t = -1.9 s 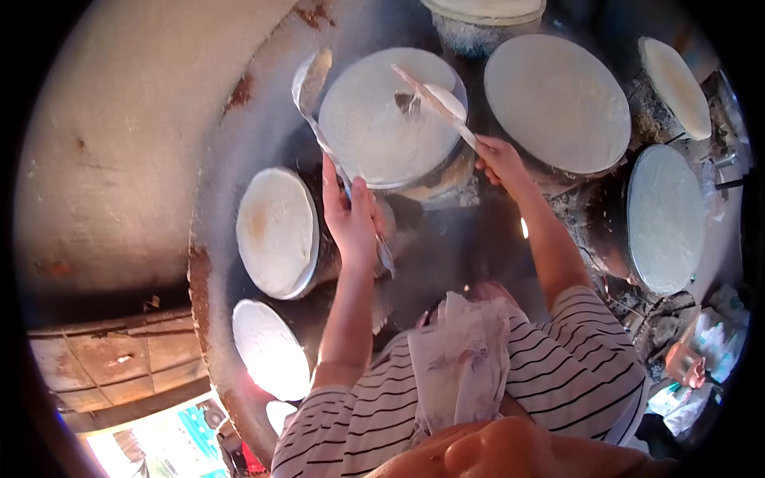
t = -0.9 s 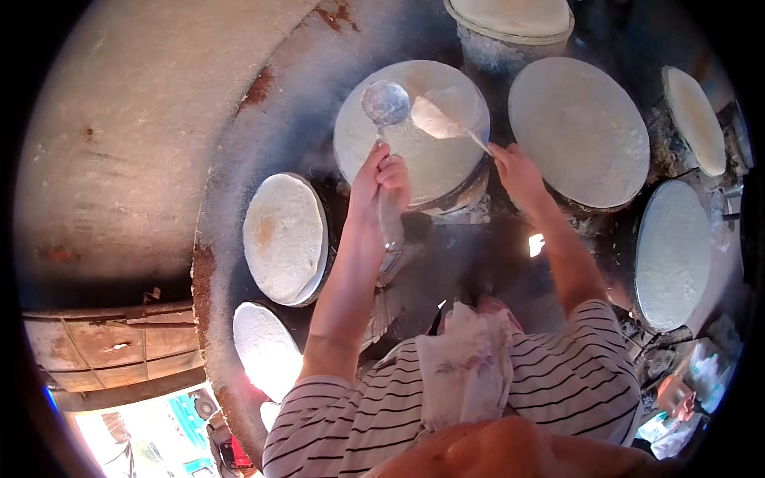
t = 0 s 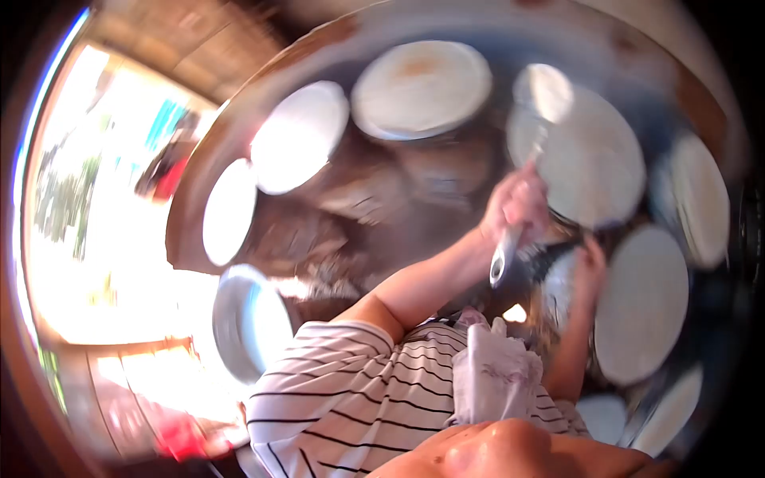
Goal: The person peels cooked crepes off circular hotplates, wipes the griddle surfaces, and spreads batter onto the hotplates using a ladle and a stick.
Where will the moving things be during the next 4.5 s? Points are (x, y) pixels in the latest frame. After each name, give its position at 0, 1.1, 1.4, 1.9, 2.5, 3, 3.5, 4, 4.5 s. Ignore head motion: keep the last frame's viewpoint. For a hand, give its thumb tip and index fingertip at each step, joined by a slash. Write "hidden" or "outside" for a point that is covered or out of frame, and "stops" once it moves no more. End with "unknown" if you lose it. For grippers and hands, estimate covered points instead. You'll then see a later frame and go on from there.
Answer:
metal ladle: (533, 155) hidden hidden hidden (267, 297) stops
long flat wooden stick: hidden (390, 102) (478, 65) (520, 68) (380, 42) (226, 145) (225, 155) (222, 148) (273, 74)
round crepe with a browned patch: (422, 87) (422, 87) (422, 87) (419, 67) (315, 74) (221, 206) (230, 211) (207, 181) (261, 118)
round white crepe: (229, 212) (229, 212) (229, 212) (229, 212) (229, 212) (229, 212) (217, 199) (204, 186) hidden
left hand: (531, 168)/(510, 191) (235, 257)/(236, 259) (379, 134)/(381, 115) (396, 84)/(395, 80) (240, 78)/(239, 73) (211, 250)/(210, 247) (226, 251)/(225, 244) (178, 198)/(174, 197) (224, 156)/(221, 152)
right hand: (581, 250)/(587, 239) (434, 120)/(442, 117) (488, 111)/(499, 120) (508, 123)/(512, 132) (370, 72)/(382, 75) (239, 171)/(243, 164) (240, 173)/(246, 170) (228, 174)/(225, 157) (276, 87)/(278, 90)

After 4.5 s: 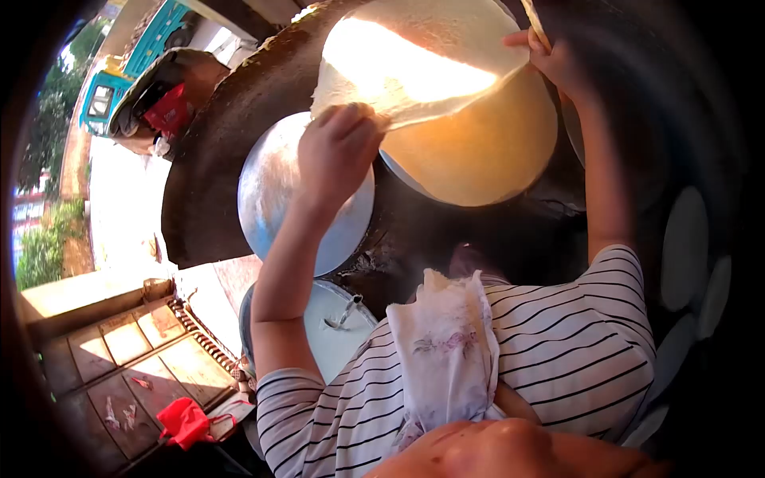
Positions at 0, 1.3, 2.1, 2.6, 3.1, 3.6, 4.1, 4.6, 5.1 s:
long flat wooden stick: (533, 18) (538, 239) (617, 39) (714, 195) hidden (717, 351) (698, 364) (681, 419) (637, 437)
round crepe with a browned patch: (418, 57) (475, 116) (503, 6) (657, 112) hidden (721, 306) (718, 290) stops
round white crepe: (476, 143) hidden (579, 20) (728, 198) hidden hidden hidden hidden hidden
left hand: (376, 133)/(379, 124) (450, 197)/(464, 172) outside unknown
right hand: (523, 41)/(529, 51) (588, 282)/(592, 262) (614, 60)/(605, 72) (685, 215)/(692, 220) (724, 344)/(719, 356) (708, 331)/(705, 338) (703, 362)/(699, 355) (535, 469)/(537, 475) outside

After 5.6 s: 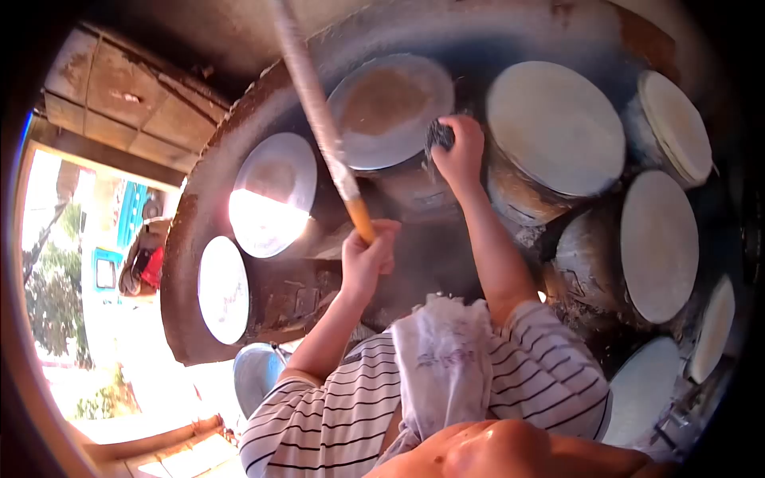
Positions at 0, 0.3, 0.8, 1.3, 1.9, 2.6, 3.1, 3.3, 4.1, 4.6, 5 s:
long flat wooden stick: (320, 119) (212, 157) (208, 159) (197, 169) (222, 149) (160, 324) (168, 331) (176, 300) (167, 343) (169, 396) (175, 406)
dark scouring pad: (440, 136) (420, 71) (323, 127) (335, 143) (351, 135) (276, 139) (272, 256) (233, 238) (289, 179) (205, 250) (221, 345)
left hand: (388, 232)/(394, 225) (298, 208)/(305, 204) (294, 169)/(297, 167) (291, 168)/(295, 166) (293, 159)/(298, 158) (229, 316)/(229, 311) (222, 309)/(222, 306) (224, 288)/(226, 285) (216, 344)/(218, 341) (208, 379)/(208, 377) (207, 382)/(207, 379)
right hand: (444, 143)/(446, 124) (421, 71)/(420, 58) (342, 139)/(333, 138) (358, 154)/(351, 155) (368, 158)/(357, 155) (276, 143)/(273, 135) (291, 246)/(279, 257) (249, 237)/(239, 237) (292, 184)/(284, 169) (207, 253)/(201, 246) (229, 332)/(225, 343)

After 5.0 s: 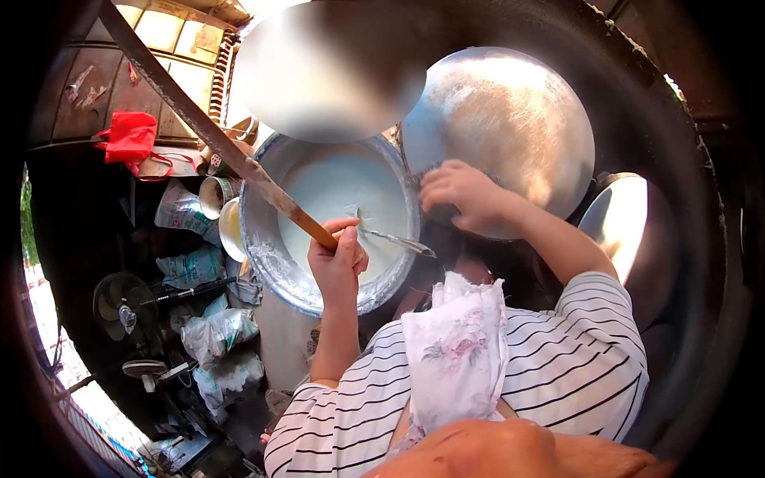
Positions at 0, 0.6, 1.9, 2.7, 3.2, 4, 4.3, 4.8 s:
metal ladle: (390, 238) (390, 238) (396, 242) (328, 231) (366, 235) (161, 243) (282, 252) (556, 467)
long flat wooden stick: (221, 146) (392, 254) (477, 395) (354, 239) (369, 266) (220, 346) (349, 332) (573, 451)
dark scouring pad: (424, 183) (483, 364) hidden hidden hidden hidden hidden hidden
left hand: (349, 227)/(353, 223) (413, 330)/(418, 327) (434, 290)/(435, 263) (318, 255)/(320, 240) (357, 240)/(356, 243) (133, 339)/(153, 357) (252, 305)/(247, 324) outside
right hand: (459, 207)/(434, 202) (496, 373)/(509, 358) (445, 411)/(450, 401) (387, 274)/(382, 256) (382, 283)/(378, 263) (269, 391)/(251, 354) (364, 378)/(361, 353) (527, 449)/(550, 444)

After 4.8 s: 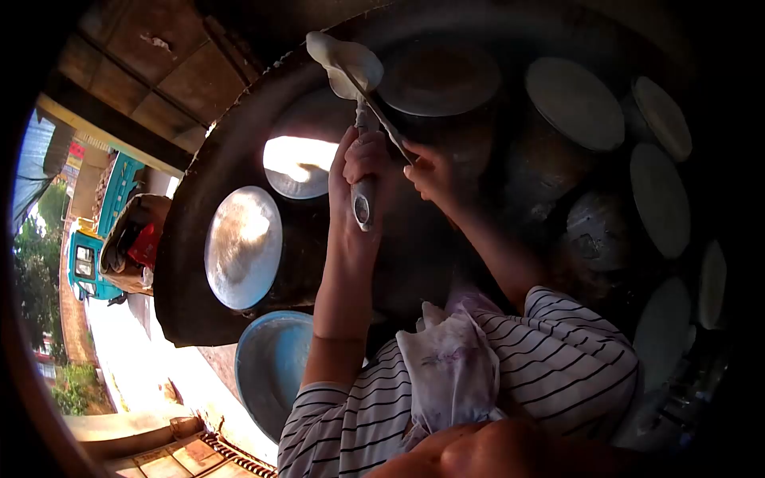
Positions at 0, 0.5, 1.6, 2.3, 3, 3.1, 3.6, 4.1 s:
metal ladle: (361, 131) (474, 56) (407, 56) (388, 72) (419, 65) (420, 55) (421, 72) (455, 103)
long flat wooden stick: (380, 117) (510, 101) (489, 68) (469, 54) (440, 49) (433, 50) (425, 56) (424, 67)
left hand: (351, 130)/(346, 150) (467, 61)/(476, 59) (412, 60)/(410, 53) (392, 75)/(388, 69) (418, 76)/(429, 86) (422, 69)/(436, 78) (442, 82)/(421, 81) (485, 119)/(456, 113)
right hand: (408, 171)/(402, 147) (508, 127)/(508, 118) (495, 103)/(494, 91) (482, 84)/(477, 76) (466, 61)/(458, 61) (458, 63)/(450, 63) (458, 63)/(448, 63) (466, 70)/(455, 68)

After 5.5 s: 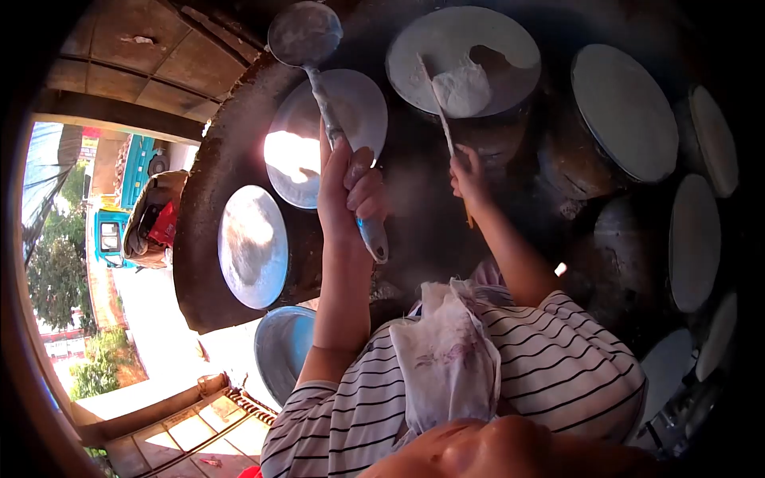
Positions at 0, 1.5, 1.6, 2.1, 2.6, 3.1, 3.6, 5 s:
metal ladle: (329, 119) (489, 16) (480, 28) (470, 79) (353, 66) (329, 127) (305, 116) (256, 186)
long flat wooden stick: (443, 125) (533, 82) (532, 64) (514, 107) (460, 92) (397, 133) (367, 105) (296, 138)
left hand: (335, 144)/(343, 122) (489, 43)/(489, 22) (475, 34)/(484, 33) (478, 70)/(475, 83) (340, 64)/(341, 84) (326, 126)/(326, 142) (314, 126)/(312, 120) (272, 200)/(258, 190)
right hand: (451, 159)/(454, 149) (549, 124)/(547, 104) (563, 113)/(560, 97) (524, 143)/(525, 137) (485, 131)/(486, 115) (409, 172)/(410, 148) (385, 150)/(384, 142) (337, 145)/(324, 143)

